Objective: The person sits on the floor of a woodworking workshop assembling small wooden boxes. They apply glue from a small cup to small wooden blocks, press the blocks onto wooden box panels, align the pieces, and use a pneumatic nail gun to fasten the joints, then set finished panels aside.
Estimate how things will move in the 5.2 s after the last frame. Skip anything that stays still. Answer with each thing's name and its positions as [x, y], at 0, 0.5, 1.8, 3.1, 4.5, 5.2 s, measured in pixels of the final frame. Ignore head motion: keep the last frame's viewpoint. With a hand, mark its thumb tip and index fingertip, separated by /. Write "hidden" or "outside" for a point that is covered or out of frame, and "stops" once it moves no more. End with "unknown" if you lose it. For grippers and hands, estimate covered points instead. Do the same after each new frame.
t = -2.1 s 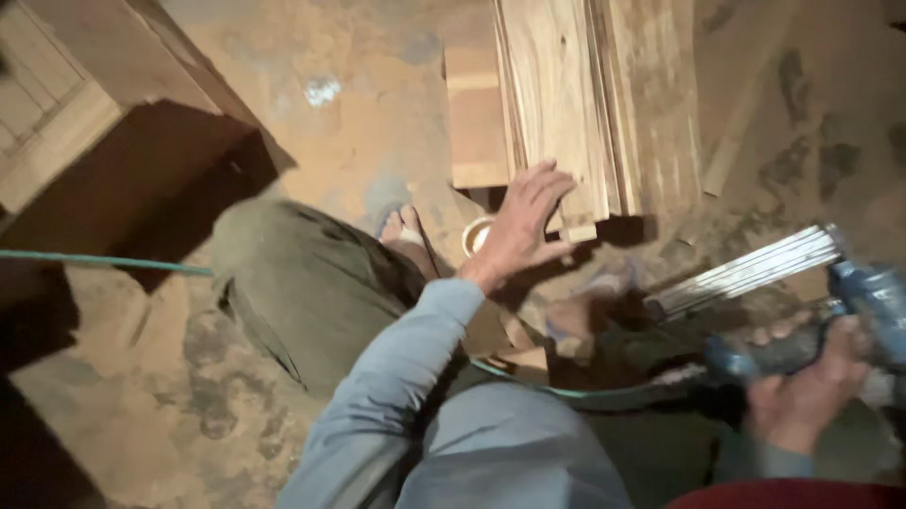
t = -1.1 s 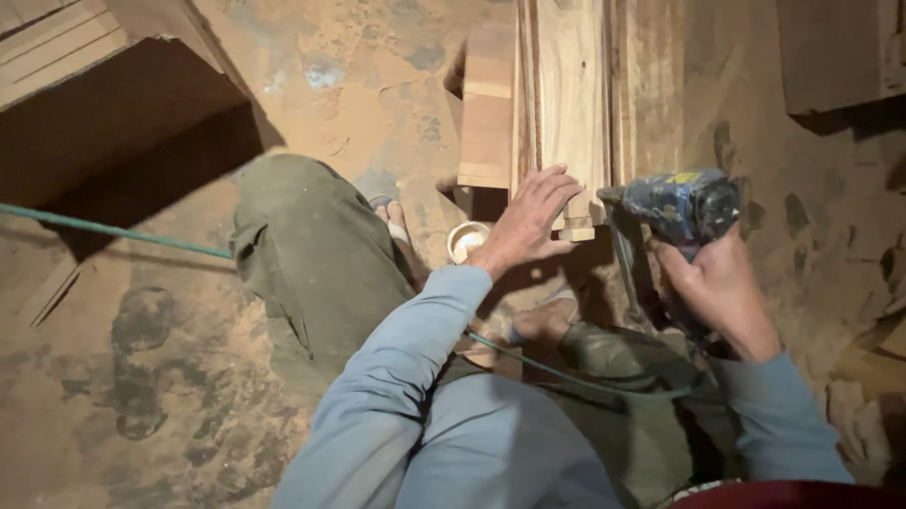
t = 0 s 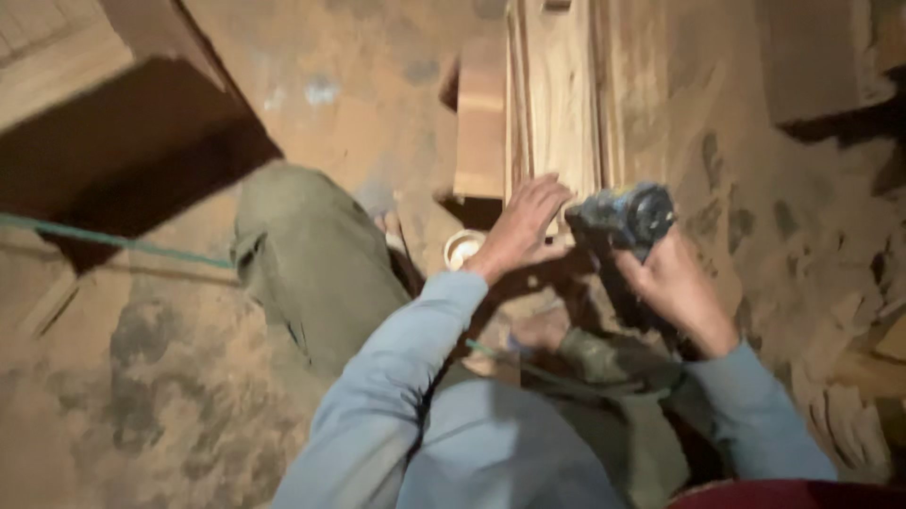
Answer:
blue pneumatic nail gun: [623, 226] [680, 286] [514, 286] stops
light wooden panel: [561, 110] [555, 102] [520, 121] [612, 173] hidden hidden
light wooden panel: hidden hidden hidden [542, 112] [550, 80] [544, 89]
small wooden spacer piece: [562, 242] [574, 238] hidden [497, 137] [572, 254] [563, 252]
left hand: [564, 249]/[570, 193] [563, 252]/[575, 220] [538, 133]/[521, 147] [508, 136]/[505, 121] [552, 216]/[588, 206] [556, 229]/[580, 220]
right hand: [619, 254]/[623, 222] [677, 290]/[670, 279] [585, 256]/[586, 266] [654, 177]/[658, 170] [575, 252]/[572, 236] [537, 255]/[572, 247]

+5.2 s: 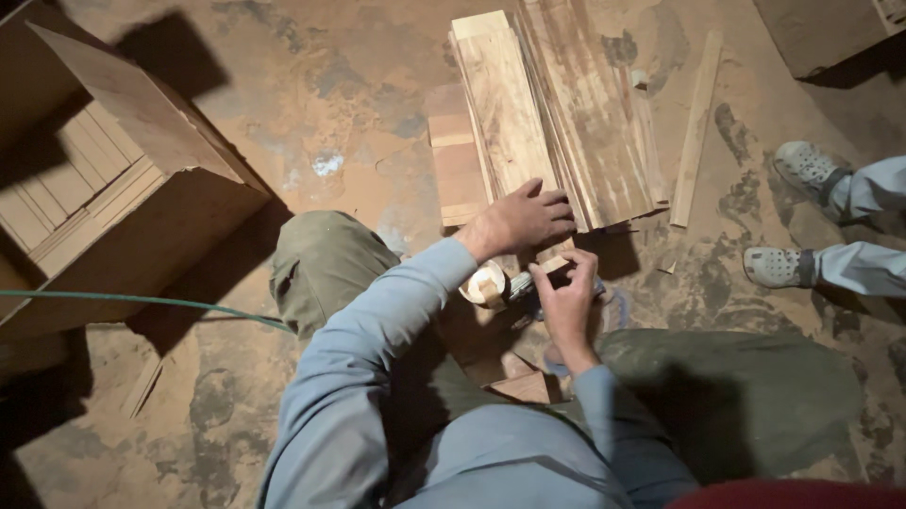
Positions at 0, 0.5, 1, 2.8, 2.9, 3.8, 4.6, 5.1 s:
light wooden panel: [507, 113] [508, 109] [503, 109] [516, 140] stops
small square wooden block: hidden hidden hidden hidden hidden [553, 270] [544, 279] [487, 216]
small square wooden block: hidden hidden hidden [741, 420] [758, 402] [584, 265] [579, 284] [510, 205]
left hand: [548, 239]/[572, 225] [537, 240]/[577, 218] [525, 240]/[566, 209] unknown
right hand: [533, 268]/[564, 254] [524, 257]/[559, 237] [523, 260]/[564, 222] [743, 396]/[752, 410] [754, 390]/[770, 401] [586, 267]/[591, 235] [552, 301]/[584, 270] [515, 303]/[538, 282]

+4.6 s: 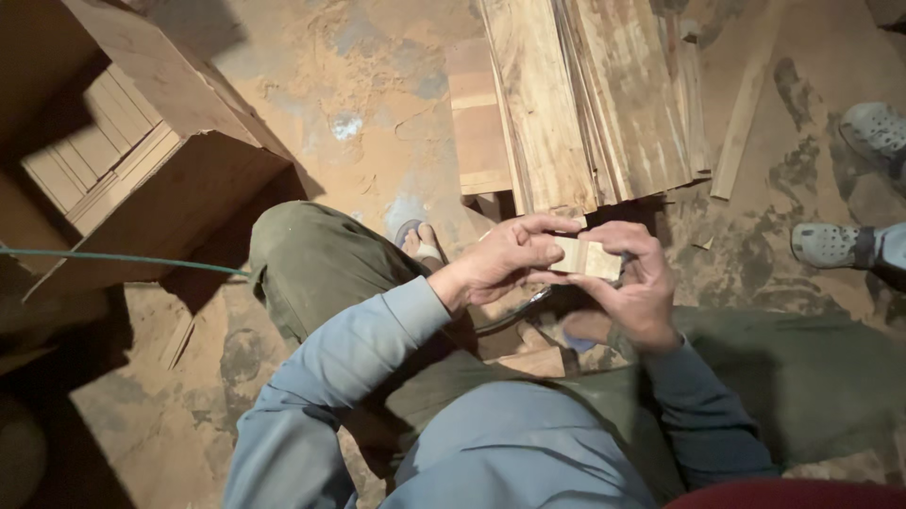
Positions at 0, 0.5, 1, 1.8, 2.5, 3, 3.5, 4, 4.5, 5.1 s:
small square wooden block: [565, 254] [503, 187] [470, 140] [483, 140] [466, 150] [493, 182] [490, 190] [493, 189] [482, 189] [459, 174]
small square wooden block: [602, 262] [527, 173] [482, 120] [491, 117] [491, 142] [518, 166] [518, 167] [519, 167] [507, 167] [482, 150]
flat wooden glue stick: hidden hidden [512, 261] [509, 261] [508, 266] [547, 200] [560, 200] [521, 222] [515, 234] [558, 280]
left hand: [556, 247]/[579, 229] [487, 198]/[520, 155] [456, 139]/[476, 109] [470, 138]/[488, 111] [429, 132]/[478, 128] [460, 184]/[503, 143] [455, 193]/[504, 149] [458, 196]/[506, 147] [448, 197]/[495, 144] [425, 176]/[468, 136]
right hand: [571, 279]/[609, 247] [533, 278]/[559, 257] [494, 250]/[522, 262] [494, 253]/[507, 250] [527, 268]/[518, 265] [578, 243]/[572, 209] [585, 252]/[581, 212] [543, 276]/[541, 235] [541, 289]/[539, 249] [586, 324]/[588, 299]

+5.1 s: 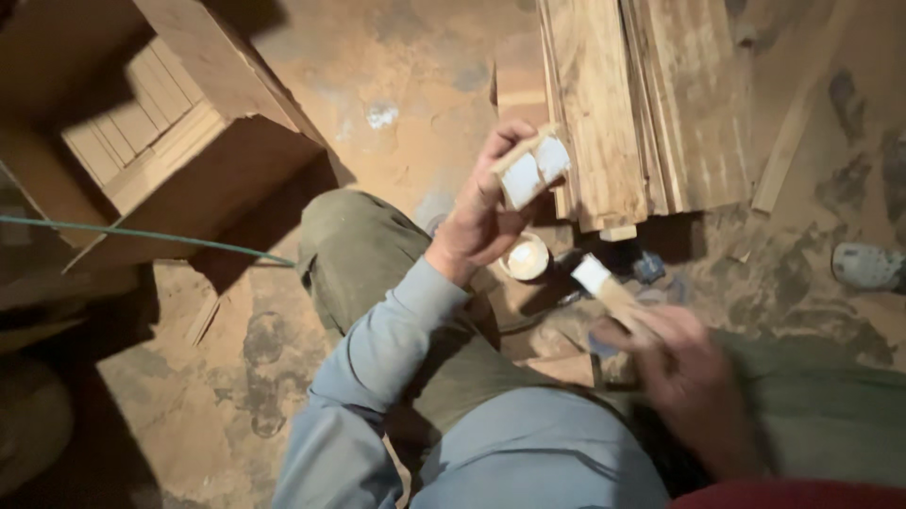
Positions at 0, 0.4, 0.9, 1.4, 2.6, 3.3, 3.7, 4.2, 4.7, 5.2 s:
small square wooden block: [520, 178] [546, 170] [644, 220] [625, 179] [626, 212] [607, 205] [610, 201] [619, 206] [612, 207] [611, 209]
small square wooden block: [551, 156] [576, 151] [672, 194] [707, 149] [717, 118] stops
flat wooden glue stick: [613, 294] [539, 264] [546, 263] [556, 263] [556, 263] hidden hidden hidden hidden hidden
left hand: [487, 179]/[529, 139] [515, 163]/[555, 126] [644, 246]/[660, 166] [642, 197]/[628, 120] [619, 212]/[594, 141] [605, 178]/[590, 181] [605, 180]/[593, 189] [622, 254]/[609, 171] [616, 250]/[604, 168] [612, 249]/[609, 178]
right hand: [634, 339]/[639, 314] [539, 287]/[548, 259] [637, 257]/[721, 180] [668, 199]/[738, 126] [640, 238]/[632, 178] [612, 217]/[621, 193] [624, 202]/[627, 181] [628, 214]/[620, 184] [622, 219]/[612, 186] [624, 211]/[613, 186]

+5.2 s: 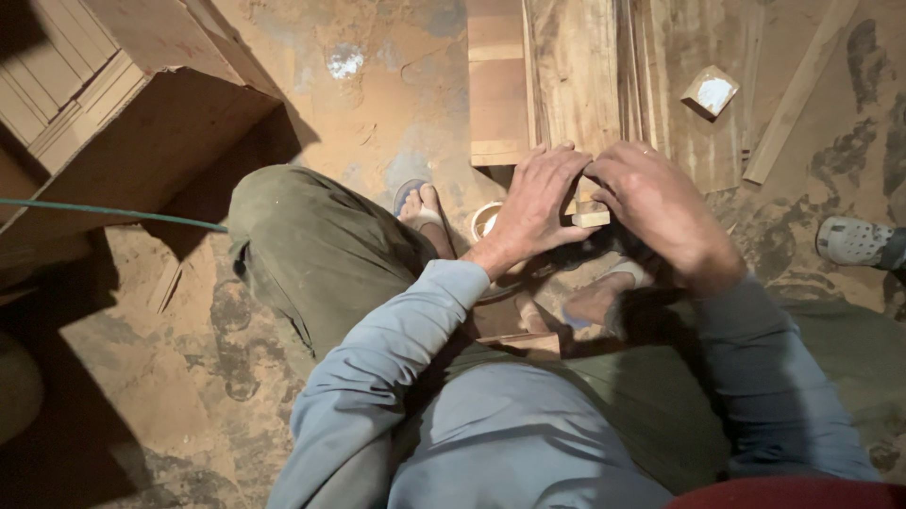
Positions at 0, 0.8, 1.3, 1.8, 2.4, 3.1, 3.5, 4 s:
blue pneumatic nail gun: [568, 252] [568, 252] [568, 252] [647, 224] [805, 310] [592, 233] [621, 216] [633, 207]
light wooden panel: [576, 85] [576, 85] [621, 49] [613, 44] [568, 85] [564, 82] [565, 75] [570, 69]
left hand: [587, 231]/[586, 155] [585, 230]/[586, 165] [579, 231]/[579, 169] [573, 240]/[577, 175] [587, 233]/[589, 167] [599, 232]/[595, 163] stops
right hand: [599, 196]/[588, 168] [599, 192]/[599, 174] [614, 247]/[621, 242] [590, 222]/[597, 223] [828, 330]/[789, 317] [649, 244]/[653, 210] [662, 231]/[670, 212] [659, 227]/[670, 220]

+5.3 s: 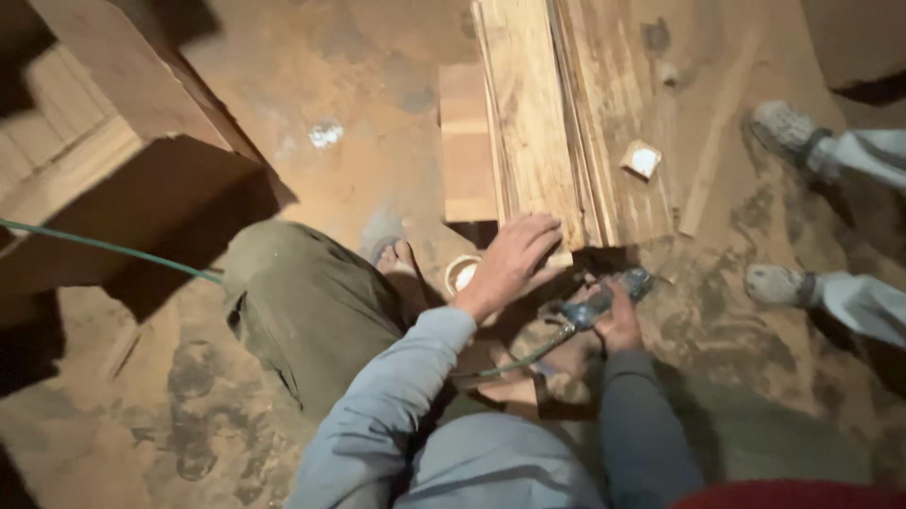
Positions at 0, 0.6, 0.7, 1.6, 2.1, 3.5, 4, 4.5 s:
blue pneumatic nail gun: [602, 300] [581, 286] [576, 295] [576, 295] [576, 295] [576, 295] [576, 295] hidden
light wooden panel: [529, 113] [539, 115] [538, 115] [580, 243] [540, 170] [538, 141] stops
small wooden spacer piece: [559, 259] [565, 268] [557, 252] hidden hidden [545, 276] stops
small square wooden block: hidden [553, 231] [560, 232] [635, 239] [555, 62] [527, 40] stops
small square wooden block: [641, 160] [641, 160] [641, 160] [641, 160] [641, 160] [654, 241] [612, 251] [583, 250]
left hand: [555, 268]/[559, 230] [557, 282]/[563, 262] [561, 260]/[549, 240] [549, 254]/[530, 217] [547, 143]/[524, 173] [545, 292]/[556, 259] [548, 283]/[541, 249] [548, 282]/[538, 221]
right hand: [605, 259]/[590, 262] [579, 262]/[574, 259] [573, 258]/[570, 244] [690, 254]/[710, 249] [653, 193]/[685, 157] [635, 255]/[657, 227] [606, 270]/[622, 229] [579, 264]/[588, 233]

